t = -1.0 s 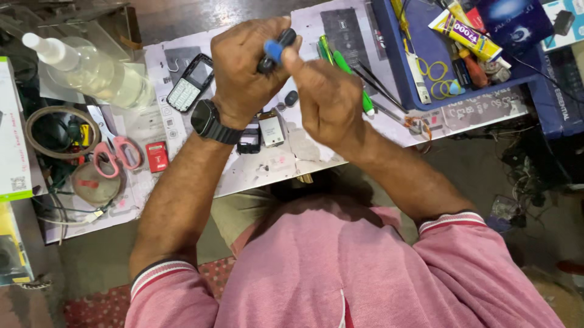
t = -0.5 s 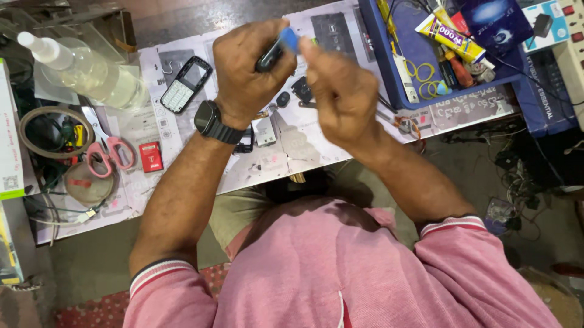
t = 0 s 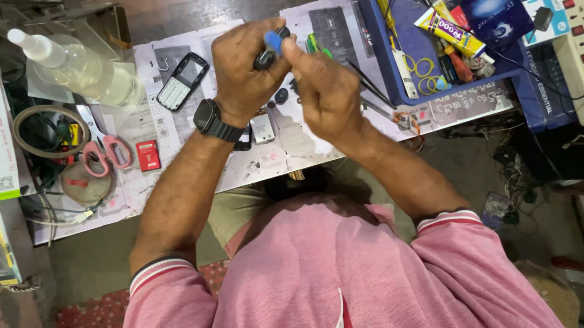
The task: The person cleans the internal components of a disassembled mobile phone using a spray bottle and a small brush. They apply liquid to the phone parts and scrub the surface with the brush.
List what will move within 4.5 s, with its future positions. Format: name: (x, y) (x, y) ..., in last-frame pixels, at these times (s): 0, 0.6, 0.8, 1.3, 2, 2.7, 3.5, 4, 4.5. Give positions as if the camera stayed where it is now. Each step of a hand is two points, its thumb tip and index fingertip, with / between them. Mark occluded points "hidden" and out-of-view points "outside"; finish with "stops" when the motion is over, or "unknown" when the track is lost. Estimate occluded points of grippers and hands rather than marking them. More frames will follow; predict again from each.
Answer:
black mobile phone body: (272, 48) (273, 49) (272, 48) (274, 49) (272, 45) (261, 46) (271, 53) (274, 57) (280, 59)
small blue brush: (275, 42) (273, 48) (295, 32) (280, 42) (273, 46) (279, 50) (284, 56) (286, 54) (283, 58)
left hand: (296, 39)/(282, 24) (296, 37)/(282, 20) (294, 38)/(283, 21) (299, 43)/(283, 24) (294, 34)/(281, 20) (280, 36)/(274, 21) (296, 47)/(280, 33) (294, 46)/(284, 29) (293, 51)/(285, 32)
right hand: (298, 67)/(290, 41) (303, 66)/(292, 38) (310, 63)/(306, 35) (298, 68)/(293, 43) (298, 64)/(291, 37) outside (305, 78)/(288, 57) (311, 71)/(299, 49) (301, 74)/(292, 55)

